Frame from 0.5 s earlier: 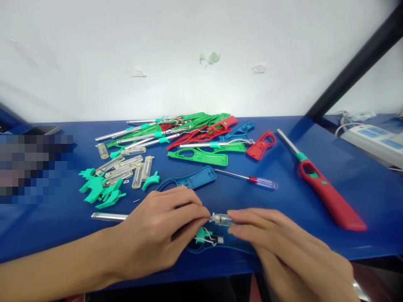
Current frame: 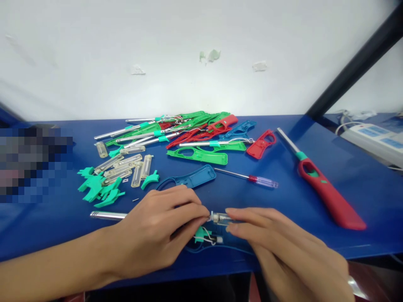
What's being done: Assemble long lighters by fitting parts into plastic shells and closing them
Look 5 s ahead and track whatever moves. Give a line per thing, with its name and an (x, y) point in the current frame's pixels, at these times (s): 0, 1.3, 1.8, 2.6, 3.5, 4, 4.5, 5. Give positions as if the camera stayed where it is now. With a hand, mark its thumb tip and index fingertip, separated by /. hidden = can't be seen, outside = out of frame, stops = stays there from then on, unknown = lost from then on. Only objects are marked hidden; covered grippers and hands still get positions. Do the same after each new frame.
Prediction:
clear plastic fuel tank: (225, 219) (231, 226) (231, 230) (230, 232) stops
left hand: (201, 213)/(211, 219) (203, 215)/(212, 219) (202, 216)/(211, 220) (182, 224)/(220, 233) (180, 223)/(217, 241) (181, 222)/(209, 247) (177, 229)/(214, 242) (190, 241)/(218, 237)
right hand: (250, 226)/(229, 234) (248, 213)/(233, 207) (246, 222)/(233, 219) (238, 224)/(226, 220) (239, 226)/(227, 229) (241, 226)/(225, 232) (239, 225)/(225, 229) (239, 223)/(225, 227)

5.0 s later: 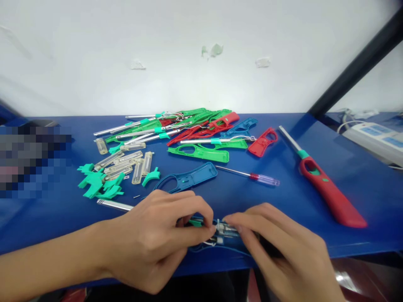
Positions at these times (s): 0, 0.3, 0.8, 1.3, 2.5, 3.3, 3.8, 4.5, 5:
blue lighter shell with green trigger: (221, 239) (221, 240) (222, 239) (221, 237) (209, 233) stops
metal nozzle tube with green collar: (126, 208) (126, 209) (126, 208) (98, 209) (129, 213) (137, 214) (135, 216) (135, 216) (139, 217)
left hand: (191, 238)/(219, 234) (176, 224)/(214, 245) (179, 221)/(219, 232) (196, 236)/(209, 211) (154, 214)/(170, 223) (134, 219)/(169, 224) (137, 218)/(170, 226) (136, 215)/(173, 223) (137, 217)/(177, 223)
right hand: (241, 221)/(227, 225) (240, 224)/(224, 227) (242, 223)/(228, 225) (239, 224)/(228, 213) (217, 241)/(213, 233) stops

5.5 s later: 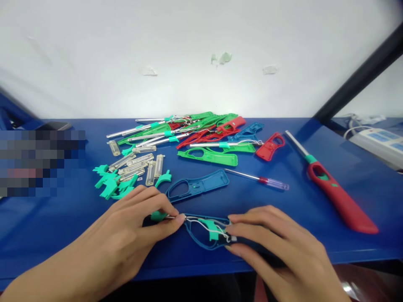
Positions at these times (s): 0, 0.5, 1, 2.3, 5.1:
metal nozzle tube with green collar: (156, 216) (158, 216) (135, 214) (130, 217) (140, 216)
blue shell cover half: (201, 184) (201, 184) (201, 184) (201, 184) (231, 213)
left hand: (155, 217)/(191, 224) (178, 222)/(197, 220) (181, 218)/(207, 220) (185, 217)/(205, 221) (154, 210)/(157, 202)
right hand: (233, 242)/(226, 233) (232, 243)/(227, 235) (236, 238)/(223, 226) (236, 239)/(219, 227) (267, 226)/(264, 207)

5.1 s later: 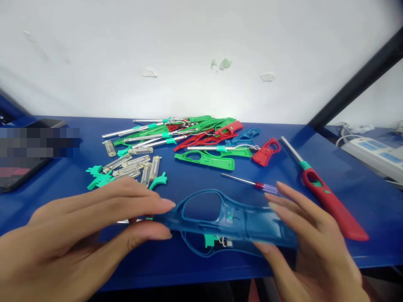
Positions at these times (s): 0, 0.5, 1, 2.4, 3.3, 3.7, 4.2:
blue lighter shell with green trigger: (224, 245) (224, 245) (212, 244) (212, 242) (214, 243) stops
metal nozzle tube with green collar: (133, 220) (142, 218) (149, 216) hidden hidden hidden (155, 227)
blue shell cover half: (227, 218) (231, 226) (224, 237) (221, 238) (223, 238) (223, 237) (222, 234)
right hand: (262, 232)/(260, 212) (268, 227)/(267, 215) (251, 245)/(248, 227) (244, 243)/(242, 225) (246, 245)/(243, 226) (248, 241)/(243, 226) (253, 239)/(241, 221)

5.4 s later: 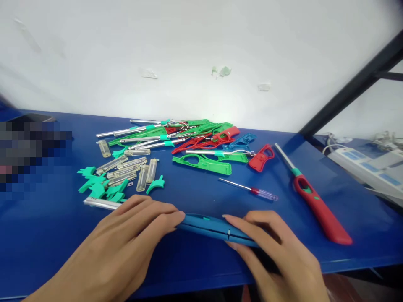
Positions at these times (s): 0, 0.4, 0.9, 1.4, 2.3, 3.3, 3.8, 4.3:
blue lighter shell with green trigger: (220, 234) (215, 231) (214, 237) (214, 237) (211, 243) (215, 238) (215, 245) (215, 247)
metal nozzle tube with green collar: (113, 206) (111, 208) (103, 214) (100, 213) (111, 212) (113, 198) (119, 195) (116, 196)
blue shell cover half: (222, 226) (216, 224) (214, 230) (214, 230) (211, 235) (216, 230) (216, 236) (217, 238)
left hand: (147, 229)/(178, 217) (145, 227)/(185, 208) (164, 226)/(182, 222) (169, 236)/(186, 221) (160, 238)/(184, 222) (151, 235)/(180, 231) (145, 233)/(180, 234) (151, 227)/(182, 234)
right hand: (237, 234)/(227, 215) (223, 232)/(219, 220) (220, 233)/(215, 231) (216, 238)/(213, 232) (215, 242)/(211, 227) (222, 238)/(217, 225) unknown

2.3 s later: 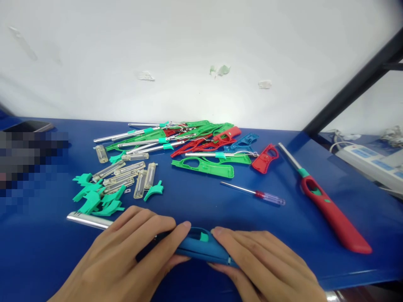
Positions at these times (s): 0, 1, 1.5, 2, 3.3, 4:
blue lighter shell with green trigger: (214, 255) (218, 251) (218, 259) (218, 261) (235, 260) (240, 271)
metal nozzle tube with green collar: (104, 224) (106, 208) (113, 204) (109, 207) (144, 197) (117, 242)
blue shell cover half: (214, 247) (219, 242) (220, 248) (220, 251) (237, 255) (240, 266)
left hand: (158, 250)/(184, 232) (148, 248)/(179, 243) (141, 247)/(180, 247) (148, 239)/(181, 247) (161, 251)/(200, 241) (154, 281)/(199, 255)
right hand: (218, 254)/(213, 236) (226, 250)/(220, 235) unknown

